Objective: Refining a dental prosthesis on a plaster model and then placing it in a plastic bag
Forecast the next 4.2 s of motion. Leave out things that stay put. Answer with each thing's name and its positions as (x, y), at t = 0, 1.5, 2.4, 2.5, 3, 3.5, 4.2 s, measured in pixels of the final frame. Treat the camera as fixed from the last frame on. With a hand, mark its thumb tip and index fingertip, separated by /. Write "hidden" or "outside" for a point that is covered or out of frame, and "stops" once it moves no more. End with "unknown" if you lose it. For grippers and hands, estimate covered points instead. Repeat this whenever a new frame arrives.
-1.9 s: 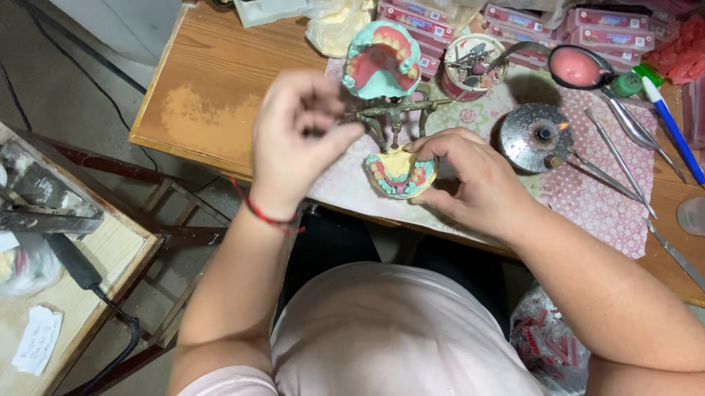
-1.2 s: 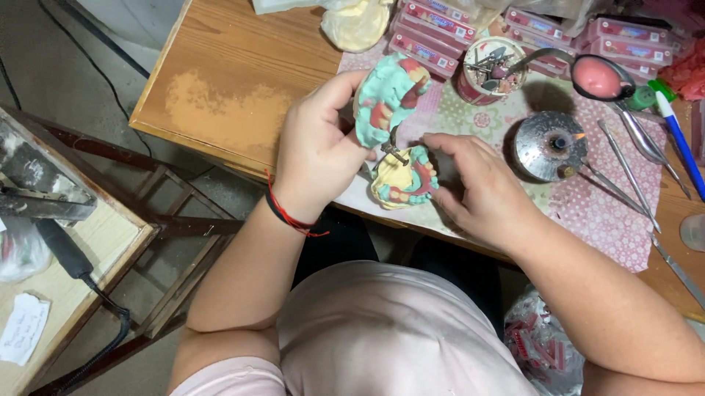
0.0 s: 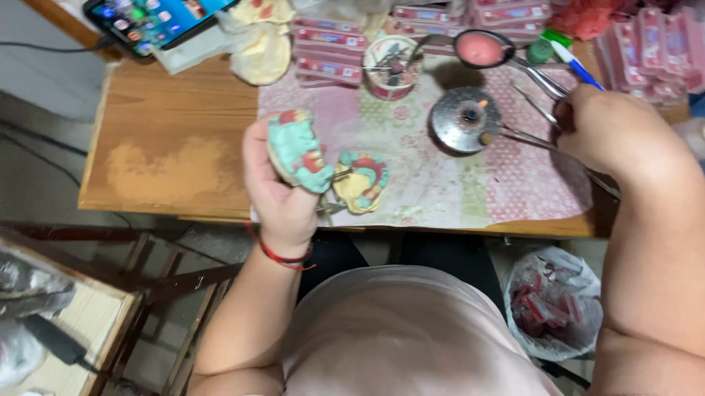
metal articulator with teal plaster dental models: (325, 178) (339, 182) (338, 180) (337, 181) (338, 181) (340, 184) (342, 189)
slim metal wax carving tool: (554, 121) (369, 226) stops
left hand: (324, 162)/(284, 121) (344, 176)/(294, 140) (339, 176)/(287, 143) (339, 176)/(289, 144) (340, 178)/(291, 147) (343, 181)/(293, 152) (340, 187)/(294, 159)
right hand: (568, 145)/(579, 116) (367, 235)/(374, 232) (367, 240)/(368, 230) (367, 239)/(368, 229) (368, 239)/(370, 231) (367, 236)/(373, 231) (365, 240)/(363, 227)

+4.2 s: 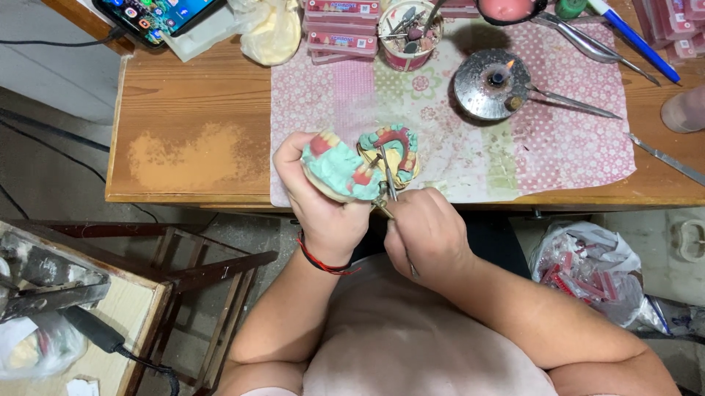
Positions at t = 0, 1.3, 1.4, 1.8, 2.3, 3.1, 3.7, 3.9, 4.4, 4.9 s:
metal articulator with teal plaster dental models: (361, 168) (364, 170) (363, 170) (341, 135) (331, 115) (331, 106) (330, 114) stops
slim metal wax carving tool: (395, 206) (405, 221) (430, 235) (525, 194) (469, 155) (427, 161) (423, 164) (426, 161) (412, 146) (411, 147)
curved pink partial denture: (395, 135) (391, 140) (392, 140) (394, 136) (330, 153) (346, 149) (351, 160) (350, 159) hidden hidden
left hand: (359, 167)/(311, 140) (363, 169)/(315, 142) (364, 171)/(315, 143) (337, 125)/(317, 74) (332, 99)/(331, 66) (349, 166)/(346, 129) (370, 198)/(349, 160) (373, 200)/(349, 161) (356, 170)/(354, 166) (356, 165)/(354, 167)
right hand: (388, 220)/(385, 208) (402, 233)/(398, 233) (424, 242)/(415, 246) (498, 182)/(495, 151) (438, 152)/(427, 146) (383, 193)/(404, 154) (381, 185)/(405, 159) (384, 180)/(407, 157) (377, 155)/(397, 144) (370, 154)/(393, 142)

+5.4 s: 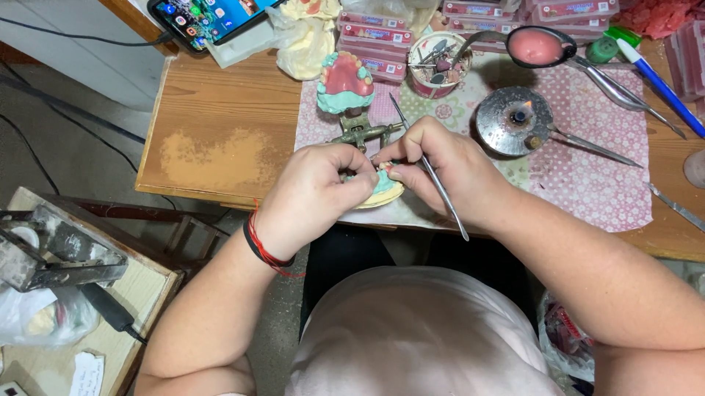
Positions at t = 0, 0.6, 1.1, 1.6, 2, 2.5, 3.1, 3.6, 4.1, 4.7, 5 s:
metal articulator with teal plaster dental models: (358, 134) (359, 137) (360, 135) (360, 135) (360, 135) (360, 135) (360, 135) (360, 135) (360, 135) (363, 138) (365, 153)
slim metal wax carving tool: (428, 167) (424, 168) (420, 164) (424, 157) (438, 152) (448, 147) (477, 136) (562, 188) (665, 193) (540, 240) (486, 225)
curved pink partial denture: hidden hidden hidden hidden hidden (376, 167) (346, 130) (427, 194) (504, 183) stops
small pink denture fragment with tooth: (387, 168) (389, 168) (385, 166) (384, 161) (387, 154) (392, 150) (410, 140) (495, 184) (546, 186) stops
left hand: (371, 181)/(372, 184) (377, 183)/(374, 185) (377, 183)/(373, 186) (372, 179)/(372, 182) (376, 173)/(375, 179) (371, 164)/(373, 177) (333, 123)/(355, 131) (433, 199)/(430, 202) (512, 193)/(510, 196) (388, 207)/(375, 183) (397, 231)/(382, 206)
right hand: (388, 172)/(412, 159) (393, 174)/(413, 166) (387, 168)/(406, 157) (388, 166)/(408, 149) (395, 159)/(419, 136) (400, 154)/(425, 127) (417, 147)/(447, 117) (508, 198)/(556, 184) (616, 179)/(648, 187) (498, 208)/(482, 195) (438, 198)/(422, 191)

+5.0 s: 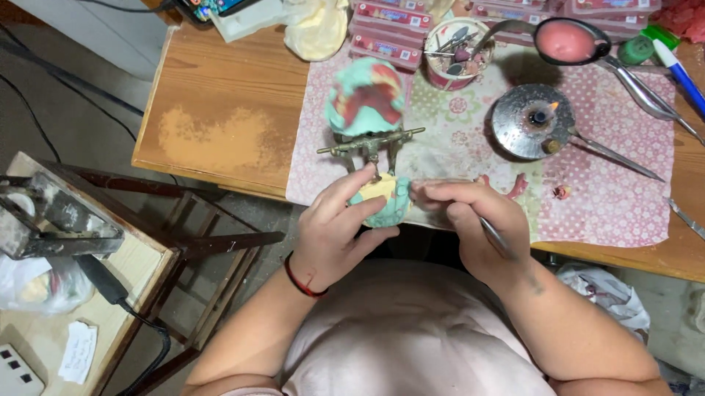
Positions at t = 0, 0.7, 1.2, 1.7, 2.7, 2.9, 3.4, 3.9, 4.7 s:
metal articulator with teal plaster dental models: (370, 143) (366, 145) (359, 145) (364, 143) (365, 144) (356, 140) (284, 132) (293, 112) (306, 115)
slim metal wax carving tool: (492, 231) (463, 203) (482, 221) (438, 240) (558, 220) (530, 184) (414, 112) (421, 117) (421, 117)
left hand: (397, 227)/(383, 201) (390, 219)/(365, 200) (397, 216)/(363, 170) (389, 207)/(362, 165) (401, 212)/(362, 173) (390, 220)/(355, 178) (309, 201)/(264, 146) (312, 180)/(270, 124) (513, 210)/(511, 192)
right hand: (443, 198)/(426, 188) (409, 202)/(439, 213) (433, 193)/(427, 172) (394, 211)/(402, 221) (483, 180)/(510, 196) (493, 177)/(505, 181) (418, 131)/(413, 121) (384, 238)/(377, 196) (596, 221)/(611, 202)

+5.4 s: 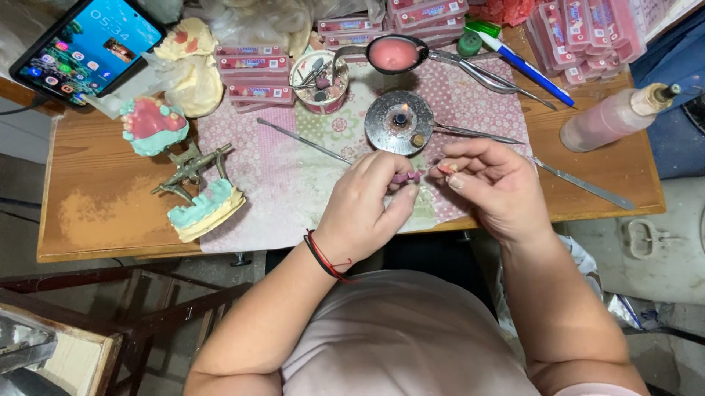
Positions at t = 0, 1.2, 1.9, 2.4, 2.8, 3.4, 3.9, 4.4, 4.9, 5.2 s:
small pink denture fragment with tooth: (447, 168) (434, 183) (434, 178) stops
left hand: (412, 183)/(408, 176) (413, 187)/(411, 192) (410, 183)/(411, 187) (411, 180)/(413, 183) (410, 180)/(412, 183) (409, 181)/(412, 182) (410, 177)/(411, 177) (411, 177)/(412, 174) (412, 181)/(413, 177) (408, 181)/(408, 174)
right hand: (448, 180)/(446, 150) (438, 182)/(427, 173) (438, 181)/(427, 172) (437, 190)/(428, 171) (437, 188)/(429, 170) (431, 197)/(427, 173) (431, 192)/(425, 174) (430, 192)/(424, 174) (432, 193)/(427, 176) (431, 199)/(426, 173)

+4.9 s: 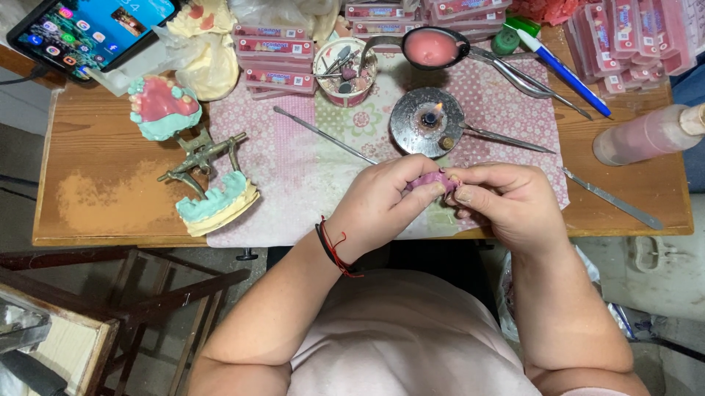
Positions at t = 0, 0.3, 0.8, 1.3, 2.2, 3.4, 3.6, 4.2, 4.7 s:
curved pink partial denture: (432, 180) (428, 179) (433, 184) (438, 188) (433, 186) (445, 187) (447, 187) (443, 192) (439, 191)
small pink denture fragment with tooth: (455, 183) (452, 180) (456, 184) (459, 187) (456, 181) (449, 196) (449, 196) (451, 191) (448, 189)
left hand: (440, 186)/(441, 181) (437, 185)/(437, 178) (436, 186)/(442, 180) (438, 188)/(446, 184) (420, 184)/(423, 187) (439, 189)/(441, 200) (443, 191)/(443, 200) (439, 191)/(445, 191) (436, 188)/(449, 181)
right hand: (456, 198)/(451, 180) (454, 204)/(451, 176) (460, 199)/(455, 167) (467, 190)/(456, 175) (455, 200)/(458, 164) (444, 200)/(451, 185) (444, 197)/(450, 184) (445, 200)/(456, 181) (443, 196)/(450, 187)

